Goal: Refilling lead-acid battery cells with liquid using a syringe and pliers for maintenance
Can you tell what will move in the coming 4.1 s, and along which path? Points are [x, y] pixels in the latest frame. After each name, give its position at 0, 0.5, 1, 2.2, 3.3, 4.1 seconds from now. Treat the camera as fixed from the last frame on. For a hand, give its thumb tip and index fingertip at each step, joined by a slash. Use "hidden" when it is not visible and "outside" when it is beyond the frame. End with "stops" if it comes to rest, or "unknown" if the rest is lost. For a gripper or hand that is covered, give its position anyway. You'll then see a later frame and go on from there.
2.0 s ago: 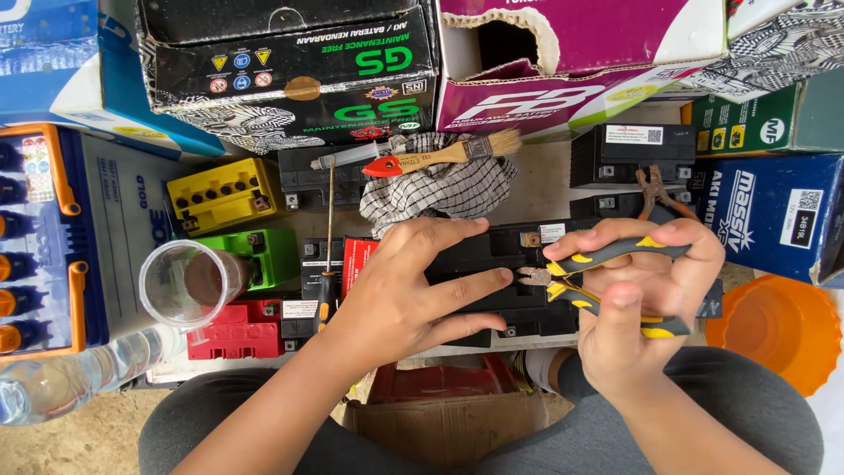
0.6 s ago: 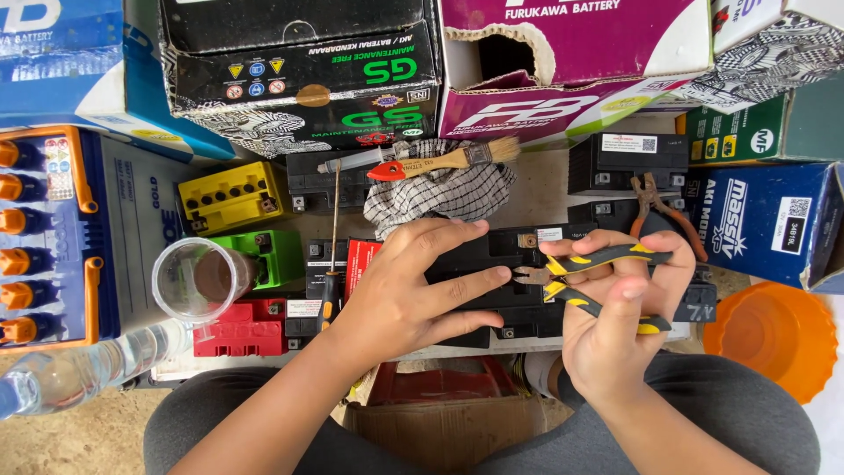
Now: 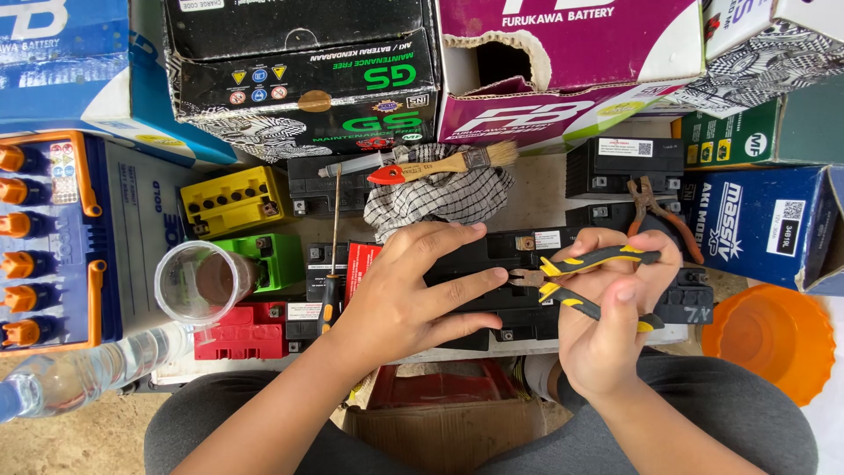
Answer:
yellow and black pliers: [580, 280] [573, 281] [557, 285] [540, 283] [535, 290] [529, 288]
left hand: [501, 325]/[500, 274] [486, 325]/[488, 272] [464, 303]/[467, 281] [432, 317]/[441, 313] [424, 332]/[438, 341] [431, 323]/[416, 347]
right hand: [627, 284]/[633, 248] [600, 277]/[637, 254] [590, 285]/[628, 251] [576, 274]/[603, 239] [565, 284]/[598, 250] [561, 282]/[595, 251]

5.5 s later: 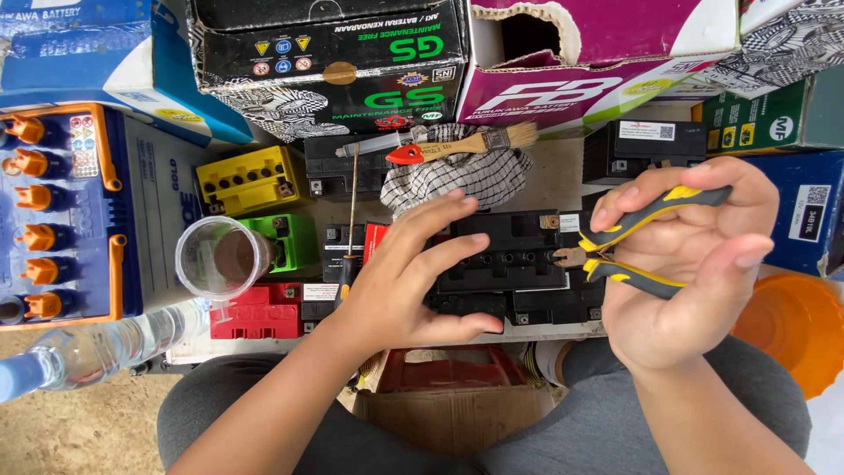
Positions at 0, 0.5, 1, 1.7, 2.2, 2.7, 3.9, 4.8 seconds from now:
yellow and black pliers: [628, 251] [615, 254] [601, 256] [582, 247] [589, 259] [577, 246] [611, 218] [609, 265]
left hand: [500, 330]/[482, 243] [503, 296]/[491, 232] [503, 293]/[491, 230] [502, 292]/[494, 229] [502, 291]/[494, 234] [504, 291]/[505, 245] [504, 291]/[514, 254] [504, 292]/[512, 256]
right hand: [758, 244]/[695, 185] [668, 280]/[653, 203] [633, 291]/[622, 207] [597, 263]/[562, 197] [608, 277]/[577, 212] [591, 239]/[547, 210] [663, 171]/[637, 151] [553, 248]/[521, 242]

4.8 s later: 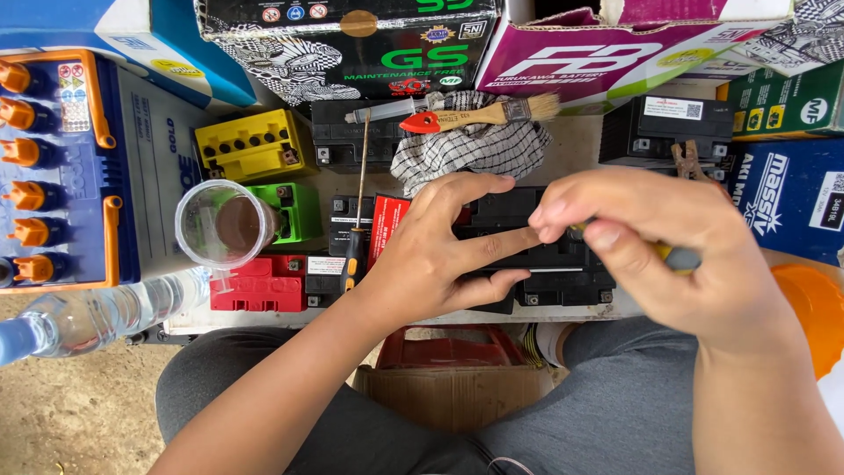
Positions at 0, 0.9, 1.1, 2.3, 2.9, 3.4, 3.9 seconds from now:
yellow and black pliers: [653, 247] [636, 213] [606, 222] [492, 279] [514, 243] stops
left hand: [525, 273]/[536, 235] [526, 274]/[529, 212] [526, 274]/[520, 200] [477, 296]/[457, 160] [475, 290]/[482, 187] [473, 292]/[478, 189] [469, 291]/[472, 192]
right hand: [590, 227]/[554, 220] [627, 189]/[635, 155] [588, 210]/[580, 176] [462, 231]/[455, 170] [554, 287]/[551, 202] [588, 268]/[579, 232] [587, 247]/[582, 233]

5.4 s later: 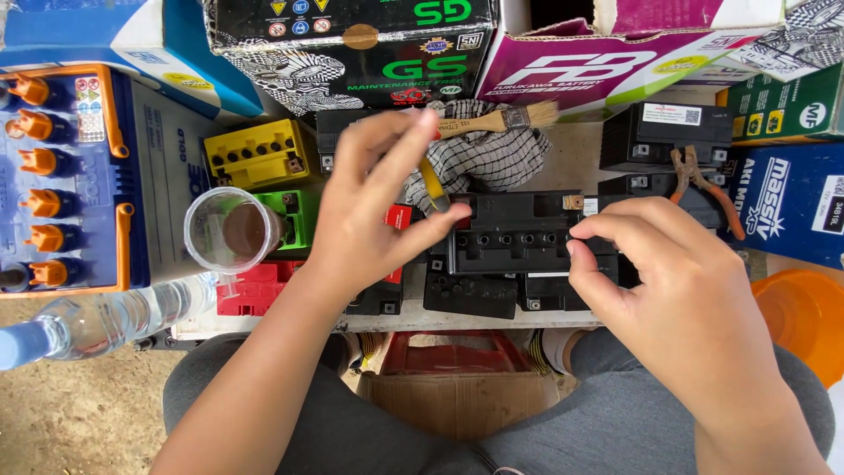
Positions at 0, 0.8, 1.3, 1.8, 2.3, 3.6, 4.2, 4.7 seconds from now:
yellow and black pliers: [433, 182] [445, 146] [474, 147] [485, 145] [503, 133] [474, 156] stops
clear plastic syringe: [229, 272] [229, 272] [229, 272] [229, 272] [229, 272] [229, 272] [231, 258] [218, 329]
left hand: [463, 203]/[420, 116] [467, 175]/[467, 119] [452, 168]/[491, 174] [458, 183]/[496, 157] [462, 186]/[488, 136] [231, 394]/[244, 357] [258, 308]/[243, 264] [273, 388]/[263, 351]
right hand: [583, 243]/[581, 231] [555, 278]/[550, 273] [497, 326]/[503, 333] [483, 301]/[482, 305] [476, 305]/[477, 298] [422, 344]/[421, 328] [409, 352]/[406, 333] [407, 364]/[404, 345]

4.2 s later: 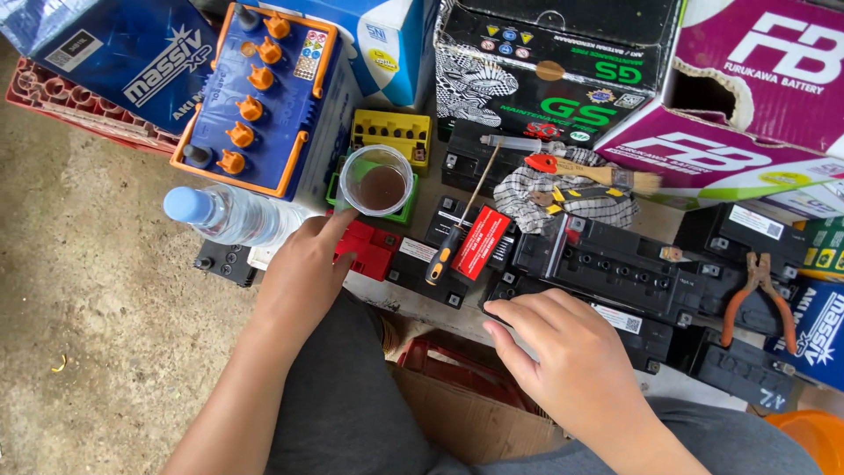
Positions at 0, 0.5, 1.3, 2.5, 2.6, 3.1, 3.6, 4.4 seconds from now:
clear plastic syringe: [343, 206] [335, 251] [683, 279] [649, 175] [646, 177] [650, 207] [639, 225] [629, 227]
left hand: [347, 255]/[351, 214] [359, 316]/[362, 283] [658, 293]/[694, 212] [634, 197]/[660, 169] [633, 198]/[659, 172] [616, 231]/[638, 207] [616, 246]/[647, 220] [609, 249]/[645, 217]
right hand: [489, 325]/[490, 310] [487, 333]/[488, 317] [603, 292]/[583, 258] [670, 219]/[666, 195] [671, 220]/[669, 195] [686, 236]/[675, 178] [661, 243]/[648, 204] [651, 234]/[634, 207]

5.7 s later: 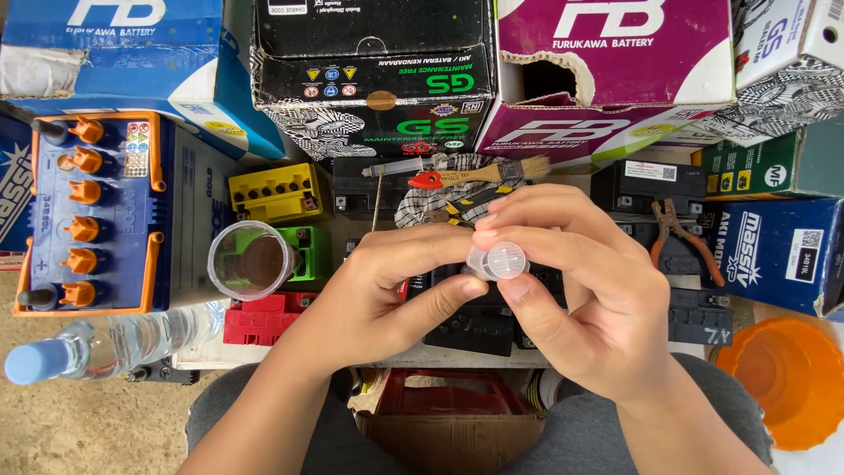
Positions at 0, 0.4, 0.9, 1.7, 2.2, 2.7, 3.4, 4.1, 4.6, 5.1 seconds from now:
clear plastic syringe: [493, 261] [489, 262] [484, 261] [489, 232] [487, 221] [485, 219] [488, 215] [490, 213] stops
left hand: [477, 289]/[502, 247] [477, 287]/[502, 245] [473, 287]/[497, 245] [482, 271]/[492, 234] [484, 263]/[487, 214] [482, 259]/[484, 216] [484, 260]/[485, 218] [483, 259]/[483, 231] [483, 258]/[481, 245] [484, 257]/[485, 248]
right hand: [508, 268]/[486, 246] [505, 269]/[487, 250] [496, 266]/[478, 243] [511, 228]/[481, 201] [509, 208]/[483, 184] [507, 200]/[482, 178] [513, 192]/[488, 170] [520, 188]/[489, 160] [520, 178]/[488, 156] [520, 168]/[484, 159]

